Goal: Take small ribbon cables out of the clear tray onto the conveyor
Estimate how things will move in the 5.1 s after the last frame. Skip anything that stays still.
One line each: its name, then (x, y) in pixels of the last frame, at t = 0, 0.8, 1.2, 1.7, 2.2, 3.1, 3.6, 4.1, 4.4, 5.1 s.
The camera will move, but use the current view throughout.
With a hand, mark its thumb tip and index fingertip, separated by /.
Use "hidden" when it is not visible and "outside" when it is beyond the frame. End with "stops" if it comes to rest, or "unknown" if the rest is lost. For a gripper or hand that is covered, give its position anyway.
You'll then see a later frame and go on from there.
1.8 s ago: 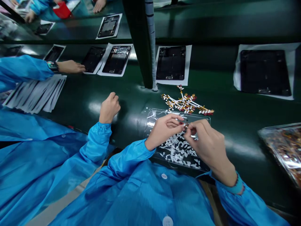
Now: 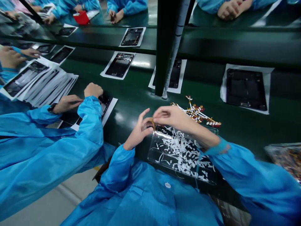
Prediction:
small orange ribbon cable: (152, 122) (132, 109) stops
small orange ribbon cable: hidden (189, 102) (211, 99) (203, 128) (210, 117) (209, 115) (209, 117) (204, 125) (202, 127) (200, 128)
left hand: (155, 129)/(149, 110) (139, 124)/(142, 124) (179, 127)/(184, 131) (211, 117)/(207, 121) (216, 121)/(211, 122) (201, 119)/(200, 121) (200, 122)/(200, 123) (205, 126)/(203, 124) (202, 128)/(201, 127) (199, 131)/(200, 129)
right hand: (152, 120)/(153, 120) (185, 102)/(189, 105) (209, 96)/(209, 101) (209, 134)/(208, 136) (212, 118)/(209, 118) (219, 112)/(215, 112) (214, 117)/(212, 111) (208, 126)/(205, 126) (202, 133)/(200, 129) (201, 134)/(197, 132)

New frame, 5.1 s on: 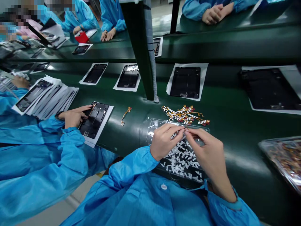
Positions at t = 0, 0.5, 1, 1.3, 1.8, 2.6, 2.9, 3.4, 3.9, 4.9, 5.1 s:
small orange ribbon cable: (185, 129) (184, 136) (186, 135) (184, 136) (185, 138) (190, 146) (193, 145) (186, 137) (186, 137) (183, 133) (183, 133)
left hand: (184, 132)/(185, 129) (181, 136)/(184, 134) (183, 137)/(184, 134) (178, 136)/(180, 136) (178, 134)/(182, 136) (175, 140)/(177, 141) (186, 146)/(183, 143) (186, 140)/(184, 136) (188, 141)/(184, 134) (186, 136)/(182, 125) (184, 136)/(180, 124)
right hand: (185, 134)/(183, 132) (186, 141)/(184, 139) (187, 139)/(184, 140) (187, 140)/(184, 140) (191, 147)/(189, 147) (202, 152)/(199, 152) (210, 154)/(201, 141) (194, 143)/(187, 130) (191, 141)/(190, 142) (187, 140)/(185, 135) (186, 139)/(185, 136)

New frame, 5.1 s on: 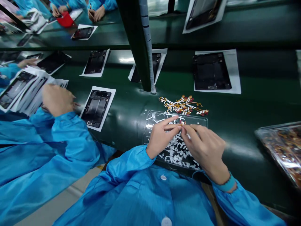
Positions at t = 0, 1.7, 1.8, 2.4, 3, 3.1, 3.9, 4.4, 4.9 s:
small orange ribbon cable: (182, 124) (125, 111) stops
small orange ribbon cable: hidden (198, 117) (202, 120) (199, 124) (189, 124) (188, 125) (189, 126) (186, 127) (184, 126)
left hand: (183, 127)/(179, 115) (198, 116)/(206, 118) (202, 115)/(207, 117) (201, 131)/(197, 125) (188, 126)/(189, 122) (187, 125)/(189, 123) (183, 127)/(187, 123) (180, 127)/(183, 127) (177, 121)/(181, 123)
right hand: (184, 130)/(184, 127) (220, 115)/(218, 111) (220, 129)/(219, 125) (202, 128)/(195, 124) (190, 129)/(188, 126) (189, 130)/(186, 127) (190, 129)/(188, 129) (189, 130)/(187, 130) (187, 132)/(185, 132)

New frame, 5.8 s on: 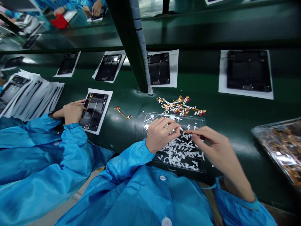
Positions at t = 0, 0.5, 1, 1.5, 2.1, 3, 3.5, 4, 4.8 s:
small orange ribbon cable: (186, 131) (195, 135) (188, 129) (189, 129) (182, 122) (154, 115) (128, 110) (124, 110) (114, 108)
small orange ribbon cable: hidden hidden hidden hidden hidden hidden (186, 105) (187, 106) (180, 124)
left hand: (176, 127)/(178, 127) (190, 137)/(190, 133) (187, 132)/(188, 130) (190, 132)/(187, 132) (184, 123)/(185, 127) (145, 112)/(148, 116) (98, 104)/(103, 106) unknown
right hand: (193, 135)/(188, 134) (196, 140)/(193, 115) (195, 133)/(189, 118) (193, 131)/(192, 131) (191, 132)/(189, 130) (191, 134)/(200, 143) (188, 107)/(188, 107) (189, 108)/(188, 107) (182, 128)/(180, 125)

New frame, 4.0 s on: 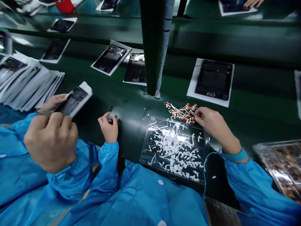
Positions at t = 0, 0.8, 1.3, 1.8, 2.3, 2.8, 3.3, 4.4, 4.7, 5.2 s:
small orange ribbon cable: (129, 110) (120, 108) stops
small orange ribbon cable: (193, 114) (189, 134) (189, 137) (184, 138) (187, 138) (183, 139) (181, 135) (189, 136) (196, 144) (195, 140)
right hand: (196, 116)/(195, 116) (192, 139)/(189, 135) (191, 142)/(188, 140) (188, 143)/(185, 141) (190, 142)/(186, 140) (189, 143)/(186, 142) (187, 145)/(185, 143) (210, 151)/(206, 133) (198, 149)/(193, 132) (203, 146)/(196, 132)

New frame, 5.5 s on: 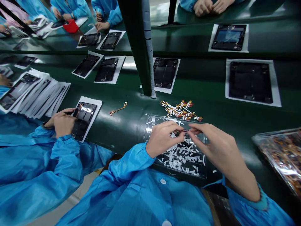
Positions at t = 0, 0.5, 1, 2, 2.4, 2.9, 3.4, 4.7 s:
small orange ribbon cable: (186, 131) (182, 127) (181, 126) (138, 121) (128, 114) stops
small orange ribbon cable: hidden hidden hidden (184, 113) (179, 108) (183, 120) (188, 124) (181, 131)
left hand: (183, 132)/(185, 132) (187, 129)/(182, 133) (182, 127)/(183, 130) (123, 116)/(123, 121) (118, 118)/(119, 116) (174, 124)/(176, 118) (186, 128)/(187, 124) (178, 131)/(179, 130)
right hand: (191, 135)/(187, 128) (189, 131)/(188, 131) (183, 131)/(183, 128) (187, 114)/(189, 116) (180, 109)/(183, 110) (190, 121)/(193, 120) (191, 129)/(189, 128) (182, 132)/(180, 133)

